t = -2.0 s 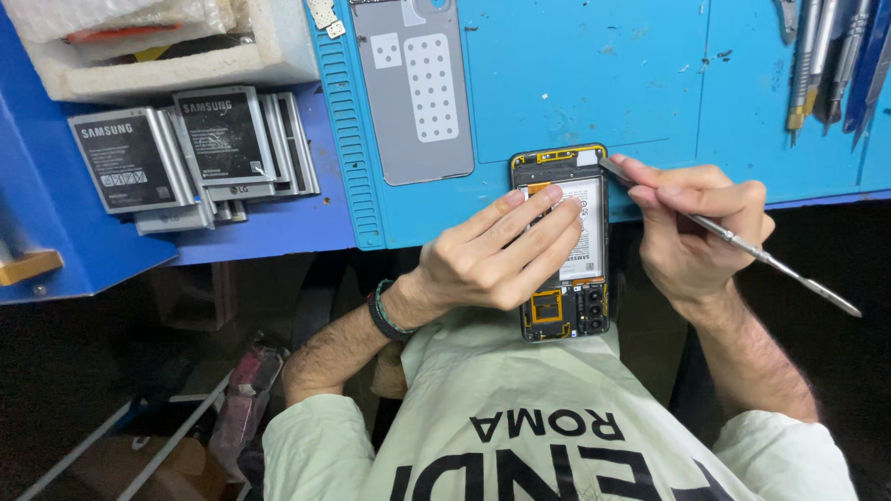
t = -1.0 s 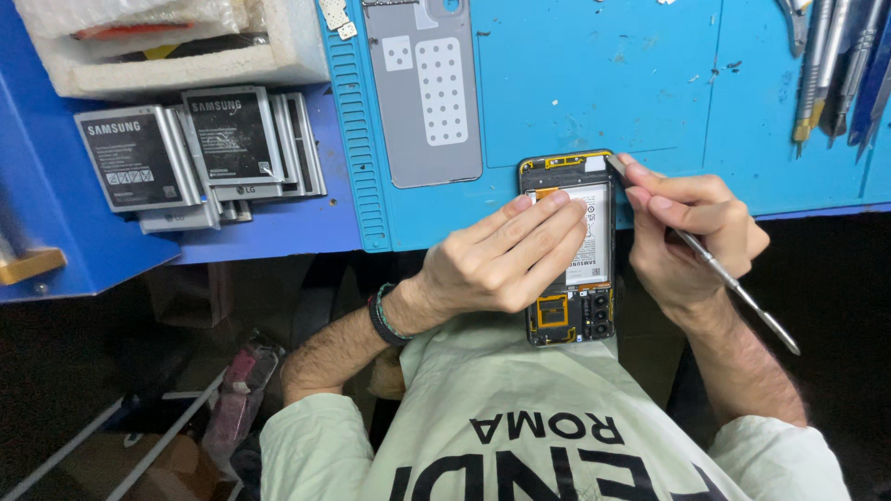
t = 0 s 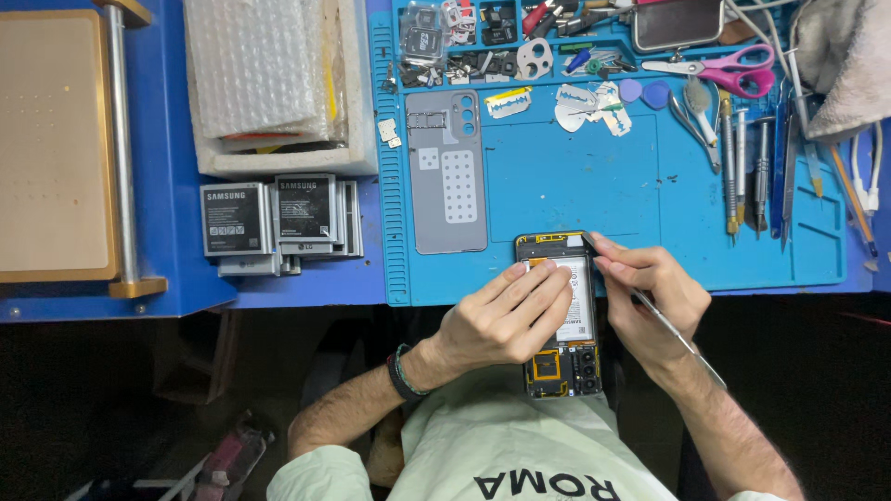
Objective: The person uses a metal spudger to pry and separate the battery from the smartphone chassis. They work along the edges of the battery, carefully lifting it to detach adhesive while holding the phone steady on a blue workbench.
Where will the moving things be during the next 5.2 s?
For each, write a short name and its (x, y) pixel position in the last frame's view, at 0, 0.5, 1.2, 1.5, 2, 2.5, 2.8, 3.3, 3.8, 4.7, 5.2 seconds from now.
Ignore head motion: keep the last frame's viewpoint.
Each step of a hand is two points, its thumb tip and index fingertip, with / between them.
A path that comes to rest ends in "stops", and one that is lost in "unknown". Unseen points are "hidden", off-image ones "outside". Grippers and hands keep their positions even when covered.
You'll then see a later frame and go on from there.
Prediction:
opened smartphone with exposed battery: (558, 315) (552, 298) stops
metal spudger: (653, 309) (689, 300) (731, 246) (720, 256) (721, 251) (695, 287) (664, 305) (646, 306) (656, 296) stops
right hand: (595, 254)/(606, 273) (624, 248)/(640, 251) (638, 212)/(652, 211) (650, 216)/(656, 208) (646, 215)/(653, 209) (624, 236)/(653, 253) (611, 254)/(626, 271) (605, 252)/(610, 260) (607, 249)/(611, 247) (606, 246)/(623, 265) (613, 247)/(624, 266)

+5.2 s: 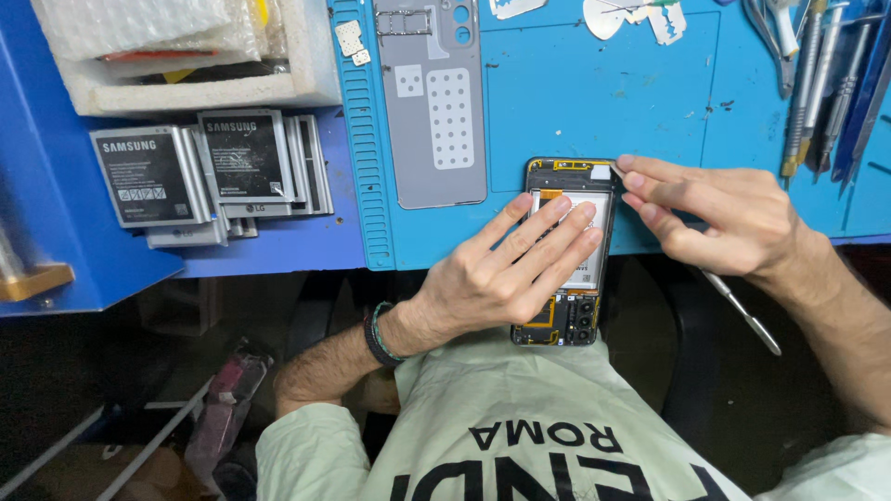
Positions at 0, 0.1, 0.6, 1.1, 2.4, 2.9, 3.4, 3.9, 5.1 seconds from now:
metal spudger: (695, 259) (689, 257) (689, 256) (685, 250) (704, 262) (710, 256) (716, 250) (736, 250) (731, 249)
right hand: (643, 193)/(654, 216) (638, 195)/(641, 210) (636, 196)/(634, 200) (632, 187)/(624, 187) (646, 192)/(666, 226) (650, 193)/(663, 221) (654, 192)/(667, 219) (646, 194)/(673, 221) (647, 197)/(665, 215)

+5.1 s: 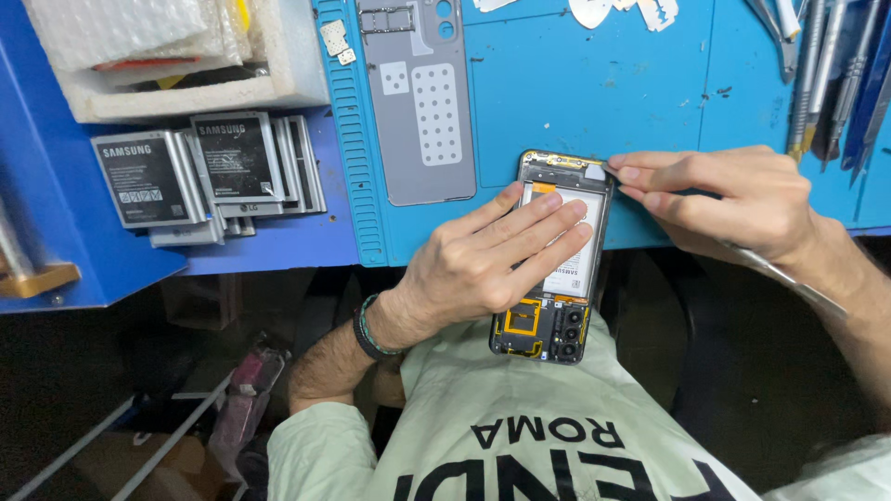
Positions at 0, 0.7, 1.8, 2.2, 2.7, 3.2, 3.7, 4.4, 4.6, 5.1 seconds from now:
metal spudger: (725, 242) (724, 235) (731, 232) (709, 230) (721, 232) (727, 238) (698, 239) (720, 240) (705, 244) (698, 239)
right hand: (639, 189)/(658, 208) (632, 187)/(658, 206) (634, 185)/(656, 204) (618, 183)/(639, 202) (631, 189)/(648, 202) (632, 185)/(659, 207) (627, 187)/(644, 203) (628, 183)/(660, 209) (627, 182)/(657, 210) (626, 190)/(638, 198)

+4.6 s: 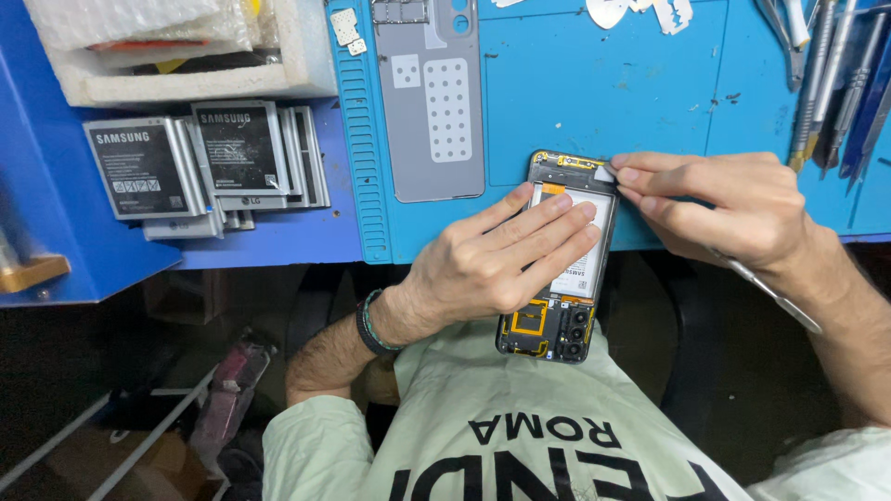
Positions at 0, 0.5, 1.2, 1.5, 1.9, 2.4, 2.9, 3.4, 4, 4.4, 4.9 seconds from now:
metal spudger: (711, 249) (705, 243) (731, 251) (707, 249) (730, 257) (733, 250) (716, 246) (710, 247) (706, 244) (729, 248) (718, 238)
right hand: (636, 186)/(664, 214) (635, 193)/(646, 202) (641, 193)/(677, 217) (635, 190)/(659, 212) (656, 193)/(682, 222) (643, 195)/(669, 211) (630, 189)/(666, 210) (634, 190)/(661, 210) (638, 193)/(663, 209) (655, 206)/(677, 212) (637, 189)/(652, 204)

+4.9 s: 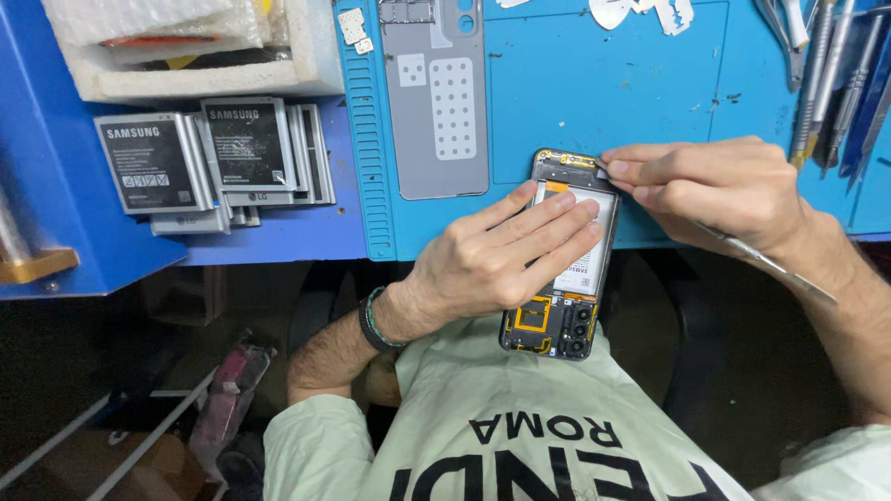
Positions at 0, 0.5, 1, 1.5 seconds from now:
metal spudger: (717, 234) (716, 235) (730, 244) (736, 238)
right hand: (637, 186)/(652, 201) (630, 193)/(645, 202) (658, 194)/(677, 214) (644, 196)/(675, 214)

